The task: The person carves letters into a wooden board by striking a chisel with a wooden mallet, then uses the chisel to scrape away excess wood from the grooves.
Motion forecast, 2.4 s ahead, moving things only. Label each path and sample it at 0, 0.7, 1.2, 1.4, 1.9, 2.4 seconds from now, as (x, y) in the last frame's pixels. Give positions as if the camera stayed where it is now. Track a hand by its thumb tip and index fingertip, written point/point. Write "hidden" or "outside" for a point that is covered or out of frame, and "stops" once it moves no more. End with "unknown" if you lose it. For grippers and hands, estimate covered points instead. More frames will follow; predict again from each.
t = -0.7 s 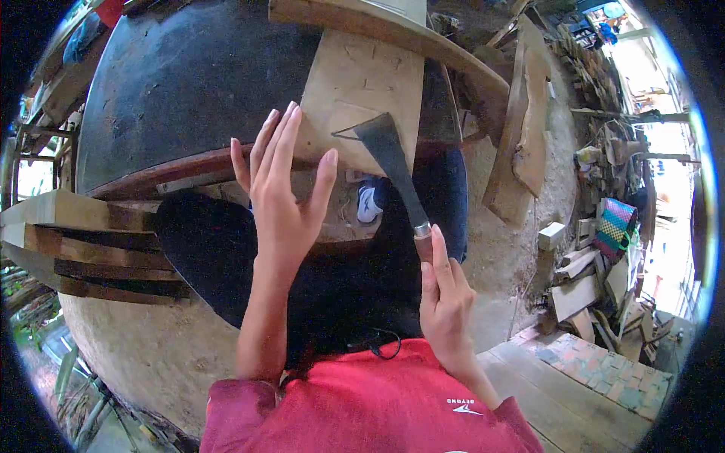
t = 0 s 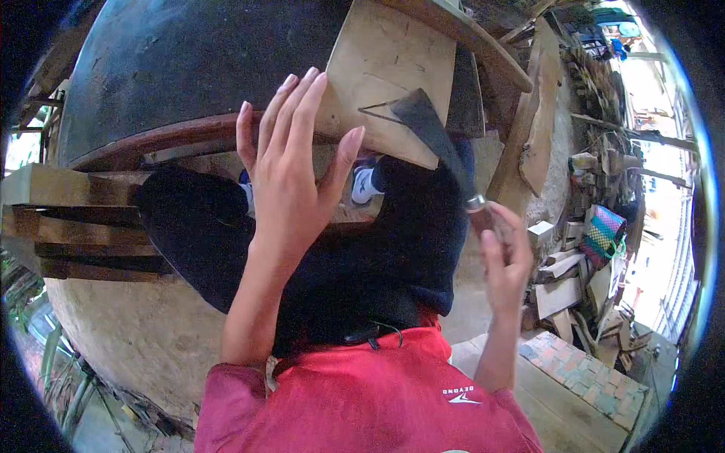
wide flat chisel with wooden handle: (455, 166) (492, 139) (483, 129) (479, 125) (469, 127) (481, 127)
left hand: (351, 131)/(320, 78) (350, 135)/(317, 76) (347, 134)/(314, 77) (363, 145)/(314, 74) (371, 157)/(316, 73) (362, 155)/(312, 72)
right hand: (485, 232)/(493, 206) (541, 169)/(541, 155) (534, 156)/(533, 141) (532, 149)/(530, 136) (525, 143)/(520, 129) (527, 141)/(522, 127)

